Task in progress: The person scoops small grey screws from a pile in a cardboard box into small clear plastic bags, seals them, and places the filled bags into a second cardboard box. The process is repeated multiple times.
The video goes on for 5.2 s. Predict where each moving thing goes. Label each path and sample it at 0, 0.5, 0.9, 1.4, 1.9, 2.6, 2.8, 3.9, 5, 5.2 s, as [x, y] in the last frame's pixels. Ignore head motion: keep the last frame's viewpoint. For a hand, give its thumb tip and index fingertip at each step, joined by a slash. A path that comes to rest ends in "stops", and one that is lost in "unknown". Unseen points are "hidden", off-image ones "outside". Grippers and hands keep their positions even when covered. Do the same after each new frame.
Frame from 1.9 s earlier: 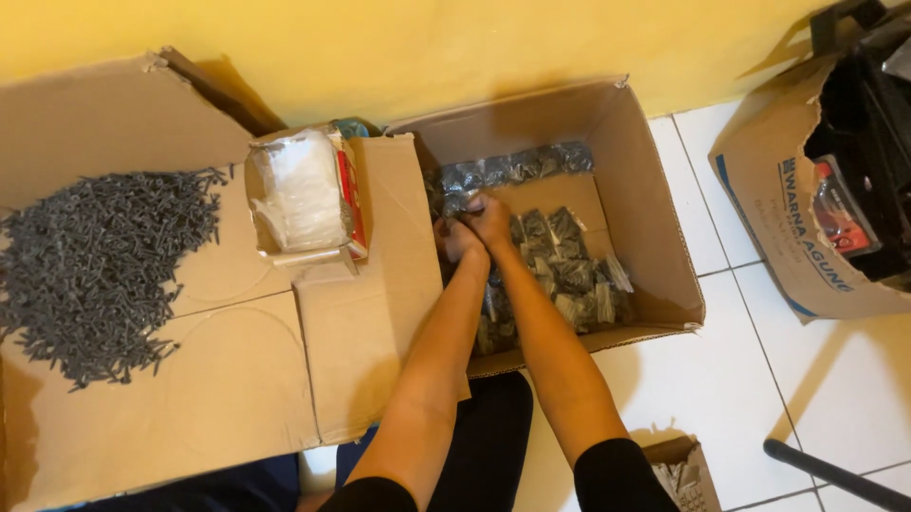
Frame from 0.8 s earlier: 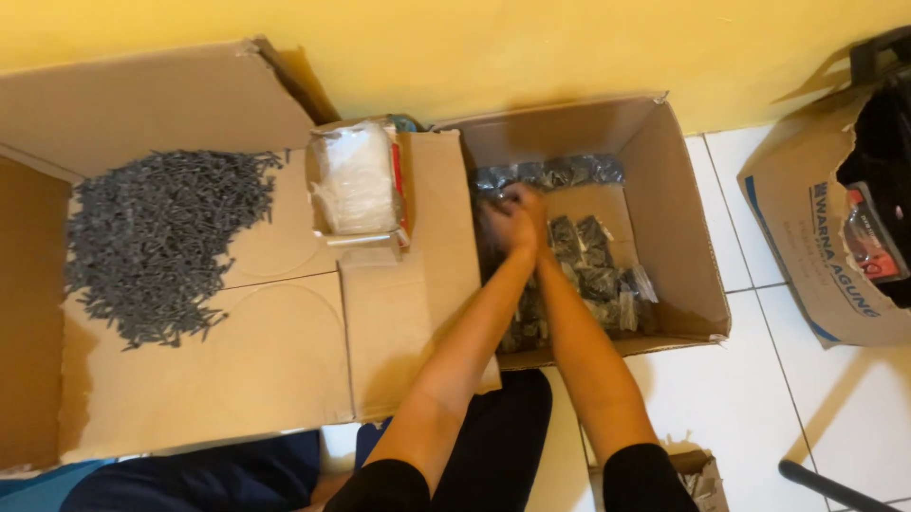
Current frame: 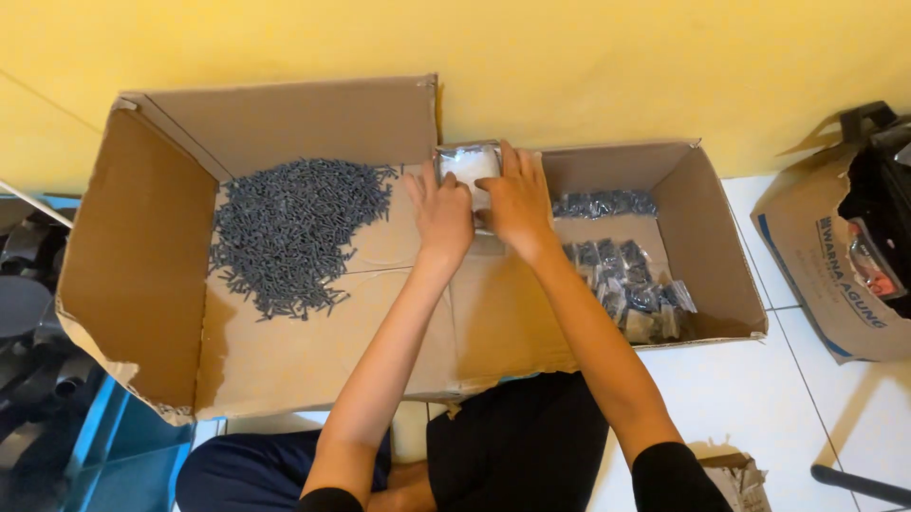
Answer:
small clear plastic bag: hidden hidden [479, 172] [467, 190] [358, 326] [339, 364] [349, 302] [356, 288] [367, 318] [372, 312]
left hand: [456, 205]/[463, 200] [447, 188]/[456, 183] [452, 178]/[461, 171] [464, 159]/[462, 157] [347, 372]/[350, 369] [354, 368]/[346, 357] [348, 354]/[349, 348] [352, 335]/[352, 331] [362, 310]/[358, 299] [362, 301]/[363, 300]
right hand: [480, 216]/[478, 187] [486, 190]/[491, 172] [476, 194]/[488, 176] [485, 163]/[486, 164] [394, 275]/[403, 224] [367, 346]/[358, 357] [358, 358]/[354, 356] [376, 329]/[370, 327] [371, 318]/[371, 322] [380, 312]/[380, 313]

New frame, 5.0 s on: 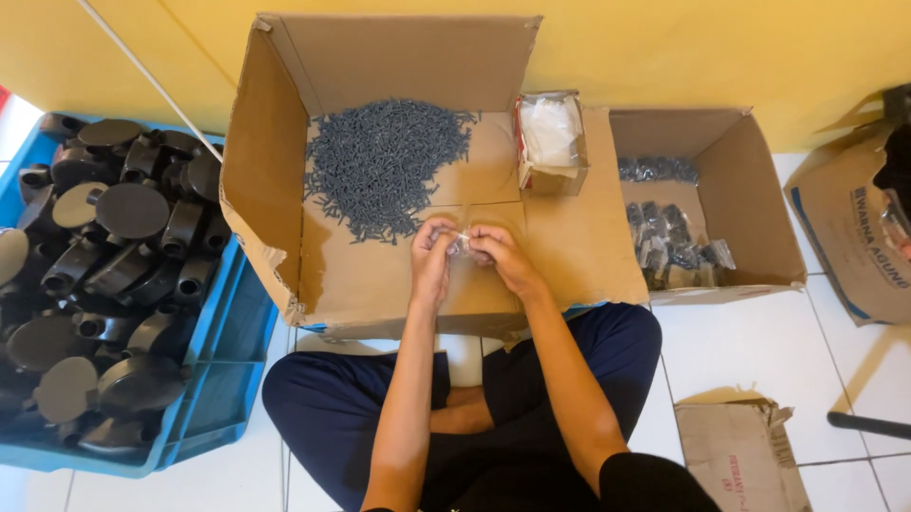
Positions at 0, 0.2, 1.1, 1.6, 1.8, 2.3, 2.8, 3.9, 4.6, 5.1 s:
small clear plastic bag: [461, 240] [466, 235] [470, 217] [473, 217] [465, 222] [466, 223] [461, 222] [458, 230] stops
right hand: [468, 238]/[466, 243] [476, 233]/[474, 236] [480, 241]/[490, 229] [485, 236]/[491, 241] [473, 244]/[480, 240] [478, 235]/[483, 235] [472, 233]/[472, 229] [473, 243]/[475, 242] [476, 235]/[473, 228] [476, 229]/[481, 227]

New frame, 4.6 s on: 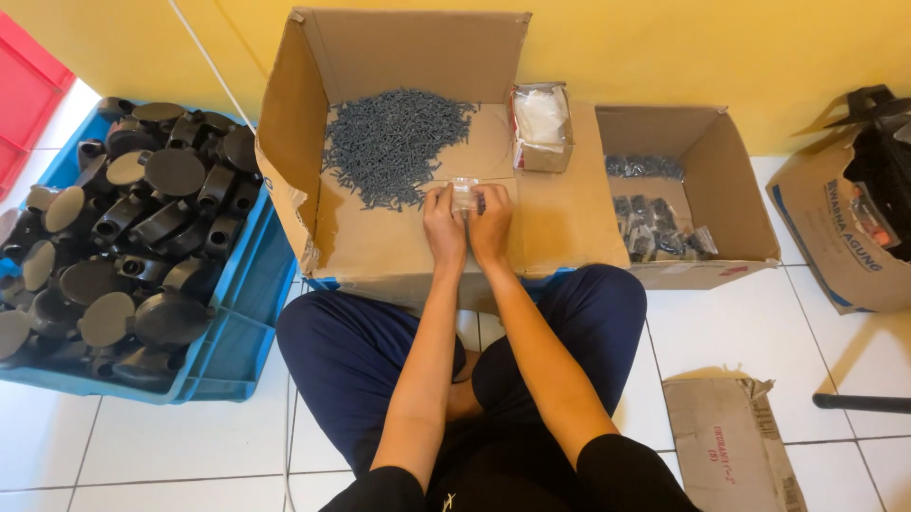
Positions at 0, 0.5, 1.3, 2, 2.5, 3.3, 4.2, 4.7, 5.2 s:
small clear plastic bag: [463, 193] [465, 193] [481, 191] [470, 202] [484, 198] [479, 185] stops
left hand: [453, 206]/[452, 186] [453, 196]/[456, 184] [481, 190]/[477, 177] [474, 186]/[471, 178] [448, 177]/[449, 175] [476, 192]/[469, 179] [467, 189]/[466, 186] stops
right hand: [475, 201]/[472, 193] [476, 194]/[480, 190] [480, 199]/[481, 193] [478, 197]/[484, 180] [505, 187]/[504, 183] [492, 193]/[494, 187] [492, 197]/[494, 192] [496, 187]/[496, 177] [492, 187]/[500, 181]

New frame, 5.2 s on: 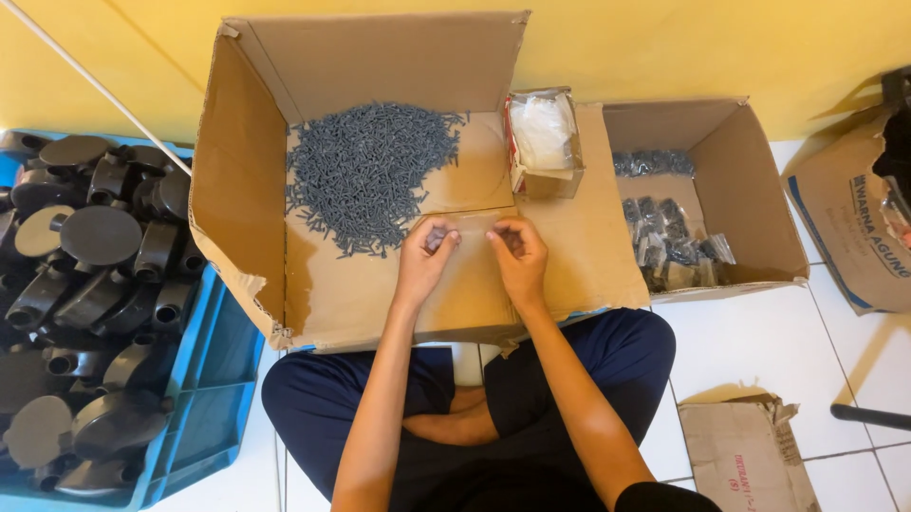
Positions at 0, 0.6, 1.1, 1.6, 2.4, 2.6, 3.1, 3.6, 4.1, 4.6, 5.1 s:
right hand: [489, 233]/[497, 227] [473, 242]/[481, 226] [513, 229]/[482, 233] [512, 225]/[477, 234] [518, 221]/[470, 227] [520, 219]/[468, 231] [513, 223]/[465, 228] [537, 219]/[463, 238] [543, 214]/[463, 238] [553, 213]/[468, 237] [545, 216]/[466, 240]

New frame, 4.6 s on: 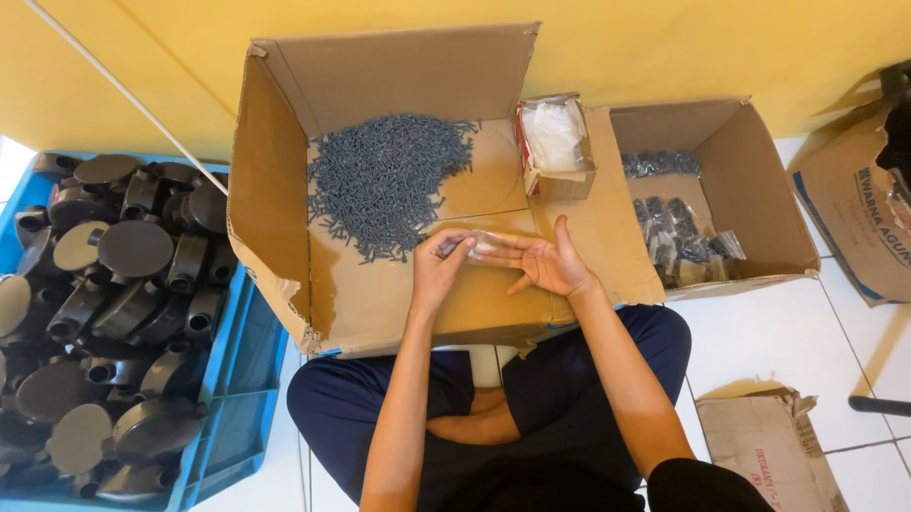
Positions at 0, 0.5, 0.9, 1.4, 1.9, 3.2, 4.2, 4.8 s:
small clear plastic bag: [485, 249] [484, 252] [493, 243] [492, 239] [487, 251] [498, 233] [463, 170] [472, 165]
left hand: [474, 239]/[474, 230] [466, 236]/[468, 232] [492, 254]/[484, 240] [482, 247]/[476, 237] [470, 239]/[467, 234] [483, 255]/[490, 209] [468, 184]/[456, 158] [461, 173]/[463, 139]
right hand: [569, 212]/[487, 238] [561, 215]/[484, 241] [581, 214]/[496, 232] [584, 215]/[501, 227] [566, 216]/[489, 239] [504, 245]/[499, 224] [475, 178]/[469, 166] [482, 154]/[476, 149]

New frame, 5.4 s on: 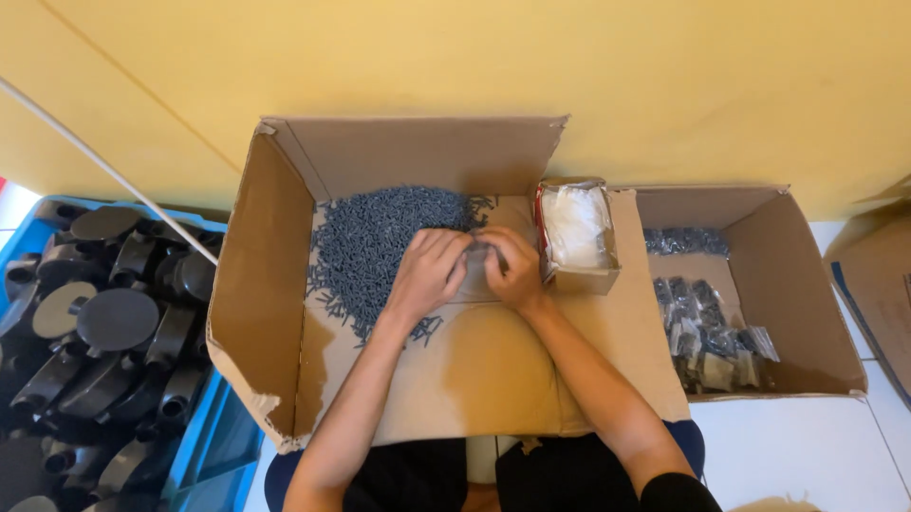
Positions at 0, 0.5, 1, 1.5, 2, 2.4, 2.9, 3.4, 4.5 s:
left hand: [461, 254]/[472, 242] [460, 252]/[464, 253] [452, 247]/[463, 247] [454, 248]/[463, 246] [422, 225]/[432, 216] [426, 219]/[427, 215] [427, 220]/[424, 219] [458, 250]/[460, 244] [425, 223]/[418, 200]
right hand: [489, 245]/[476, 237] [482, 247]/[476, 244] [487, 240]/[480, 242] [482, 246]/[473, 246] [477, 247]/[471, 251] stops

